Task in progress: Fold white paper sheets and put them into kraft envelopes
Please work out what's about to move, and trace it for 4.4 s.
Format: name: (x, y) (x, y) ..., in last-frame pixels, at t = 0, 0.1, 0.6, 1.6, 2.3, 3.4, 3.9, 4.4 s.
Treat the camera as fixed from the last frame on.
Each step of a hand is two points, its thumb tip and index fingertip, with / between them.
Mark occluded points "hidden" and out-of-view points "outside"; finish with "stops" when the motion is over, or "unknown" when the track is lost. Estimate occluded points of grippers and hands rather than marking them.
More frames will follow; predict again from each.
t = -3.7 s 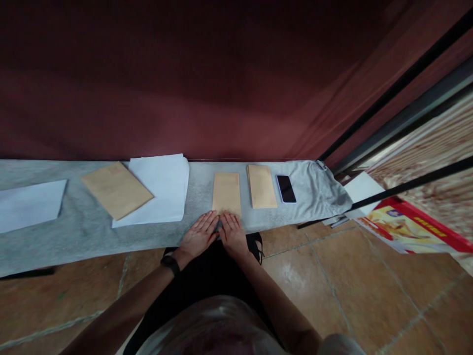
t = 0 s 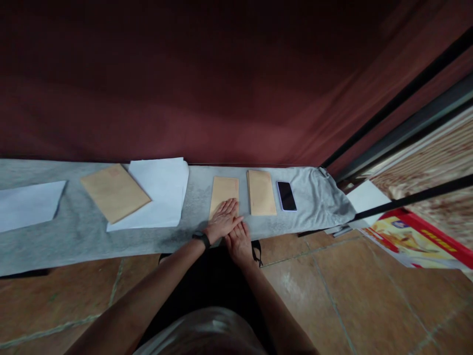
left hand: (241, 218)/(239, 204) (242, 214)/(239, 200) (241, 203)/(238, 191) (224, 212)/(223, 198) (225, 239)/(228, 221) (229, 226)/(233, 222) (216, 212)/(214, 211) (218, 224)/(216, 225)
right hand: (226, 236)/(226, 224) (226, 236)/(226, 224) (225, 235)/(227, 221) (226, 235)/(229, 220) (229, 235)/(231, 221) (240, 229)/(238, 220) (244, 226)/(241, 216) (225, 236)/(223, 223)

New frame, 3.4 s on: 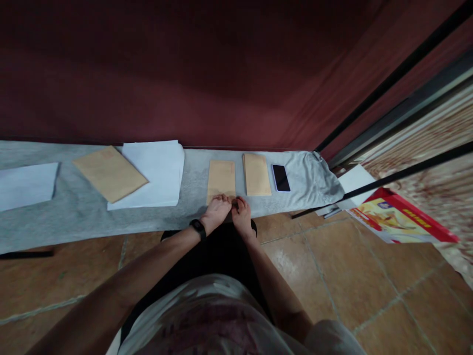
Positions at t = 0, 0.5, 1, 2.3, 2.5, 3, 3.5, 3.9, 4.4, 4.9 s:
kraft envelope: (221, 182) (215, 172) (214, 182) stops
left hand: (225, 205)/(229, 202) (213, 191)/(210, 191) (214, 203)/(212, 204) (220, 220)/(218, 203) (221, 220)/(218, 204) (221, 220)/(218, 203) (221, 221)/(220, 205) (221, 221)/(220, 205) (218, 220)/(217, 205) (220, 204)/(221, 193)
right hand: (236, 208)/(233, 200) (239, 204)/(237, 195) (222, 213)/(219, 202) (217, 210)/(215, 199) (215, 201)/(213, 189) (215, 180)/(215, 169) (214, 183)/(213, 173) (213, 192)/(211, 182) (214, 212)/(215, 197) (219, 214)/(219, 202)

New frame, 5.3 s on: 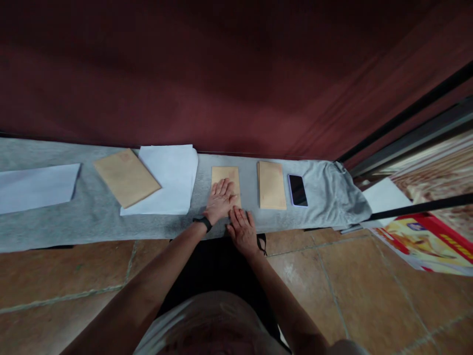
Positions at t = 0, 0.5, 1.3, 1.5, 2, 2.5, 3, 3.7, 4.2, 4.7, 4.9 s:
left hand: (235, 197)/(232, 184) (227, 195)/(223, 184) (225, 229)/(224, 212) (216, 223)/(223, 213) (216, 220)/(223, 215) (215, 211)/(215, 197) (232, 218)/(229, 215) (225, 214)/(221, 210) (219, 208)/(216, 215) (240, 190)/(241, 181) (241, 187)/(242, 177)
right hand: (228, 227)/(230, 212) (227, 226)/(230, 211) (230, 226)/(235, 212) (231, 225)/(236, 212) (231, 225)/(235, 211) (239, 206)/(233, 203) (229, 220)/(224, 223) (229, 225)/(228, 211) (230, 219)/(231, 206) stops

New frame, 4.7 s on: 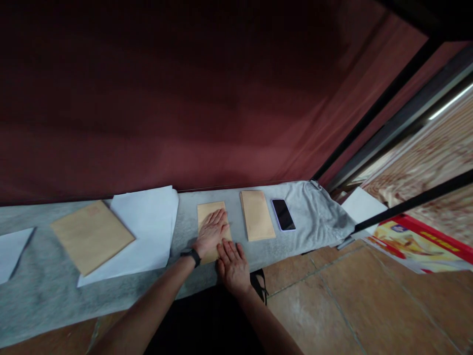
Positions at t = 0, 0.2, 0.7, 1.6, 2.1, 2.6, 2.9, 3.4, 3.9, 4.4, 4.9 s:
kraft envelope: (214, 230) (214, 230) (214, 230) (214, 230) (215, 230) (213, 210) (208, 225) (215, 231) stops
left hand: (226, 225)/(227, 214) (227, 222)/(228, 210) (225, 226)/(227, 215) (213, 266)/(221, 249) (216, 260)/(224, 249) (212, 232)/(215, 232) (206, 246)/(200, 253) (220, 258)/(225, 263) (229, 232)/(229, 219) (229, 230)/(229, 216) (220, 263)/(226, 247)
right hand: (218, 262)/(218, 245) (219, 262)/(218, 245) (220, 261)/(219, 245) (229, 254)/(227, 239) (231, 246)/(229, 235) unknown

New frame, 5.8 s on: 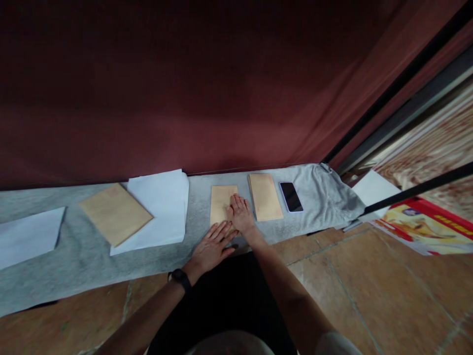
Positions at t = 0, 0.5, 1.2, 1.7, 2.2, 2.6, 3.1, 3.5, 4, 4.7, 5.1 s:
kraft envelope: (225, 209) (225, 209) (225, 209) (225, 209) (224, 211) (230, 200) (224, 212) stops
left hand: (234, 250)/(238, 234) (227, 246)/(235, 230) (220, 246)/(216, 228) (216, 235)/(211, 220) (223, 234)/(219, 222) (231, 230)/(227, 222) (220, 229)/(219, 226) (214, 228)/(211, 219) (235, 209)/(234, 197) (233, 232)/(238, 218) (236, 255)/(239, 233)
right hand: (229, 209)/(229, 198) (227, 242)/(231, 226) (229, 247)/(234, 229) (229, 246)/(234, 229) (230, 240)/(231, 225) (245, 227)/(238, 225) (233, 239)/(227, 242) (230, 243)/(230, 228) (230, 243)/(231, 227) (235, 242)/(236, 225) (235, 240)/(235, 225)

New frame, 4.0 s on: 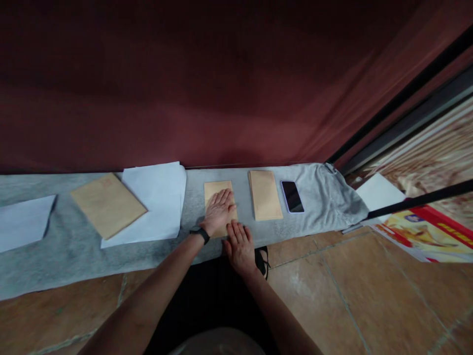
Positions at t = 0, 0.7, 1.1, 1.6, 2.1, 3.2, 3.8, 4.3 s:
left hand: (233, 207)/(233, 194) (230, 230)/(236, 216) (231, 255)/(236, 232) (230, 257)/(232, 237) (226, 262)/(227, 236) (217, 266)/(218, 239) (218, 259)/(218, 238) (228, 231)/(227, 215)
right hand: (226, 242)/(228, 225) (231, 241)/(233, 224) (231, 240)/(232, 224) (220, 223)/(220, 212) (224, 229)/(229, 213) (238, 225)/(237, 223) (227, 228)/(232, 231) (229, 232)/(232, 234)

